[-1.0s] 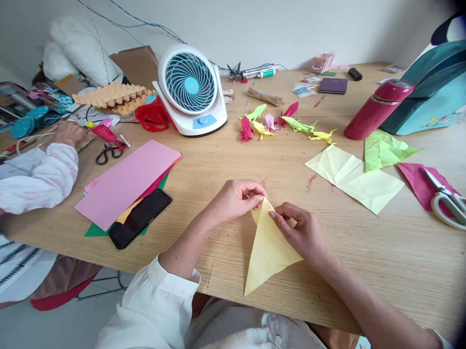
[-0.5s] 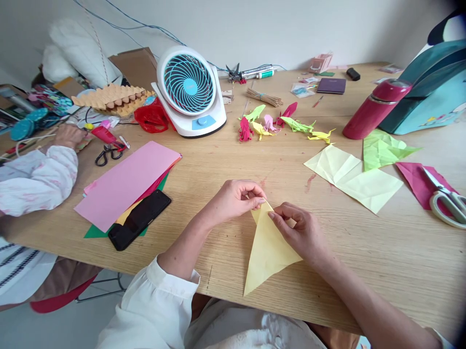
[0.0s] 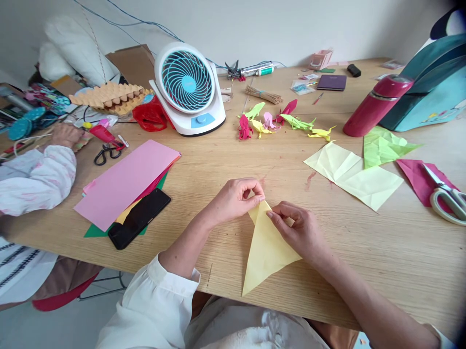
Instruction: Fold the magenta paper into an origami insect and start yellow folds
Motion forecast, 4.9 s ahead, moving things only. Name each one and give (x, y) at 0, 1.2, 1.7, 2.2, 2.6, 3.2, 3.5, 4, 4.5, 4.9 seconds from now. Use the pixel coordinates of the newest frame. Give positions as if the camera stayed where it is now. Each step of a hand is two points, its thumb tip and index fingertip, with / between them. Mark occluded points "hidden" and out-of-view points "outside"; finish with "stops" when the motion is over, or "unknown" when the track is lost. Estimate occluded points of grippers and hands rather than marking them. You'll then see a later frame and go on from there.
pale yellow folded paper triangle: (268, 247) (246, 234) (243, 229) (265, 223) (282, 262) (254, 213) (265, 205) (287, 188) (266, 232) (261, 231)
left hand: (261, 198)/(260, 203) (246, 186)/(244, 190) (241, 183)/(236, 186) (247, 180)/(241, 184) (276, 205)/(269, 209) (239, 172)/(234, 176) (240, 168)/(235, 172) (243, 180)/(242, 181) (282, 290)/(282, 269) (282, 252)/(287, 229)
right hand: (269, 213)/(273, 225) (265, 225)/(269, 236) (270, 230)/(274, 239) (292, 213)/(300, 224) (273, 211)/(281, 223) (280, 214)/(286, 226) (292, 198)/(299, 182) (321, 197)/(309, 189) (325, 230)/(308, 214) (300, 276)/(280, 261)

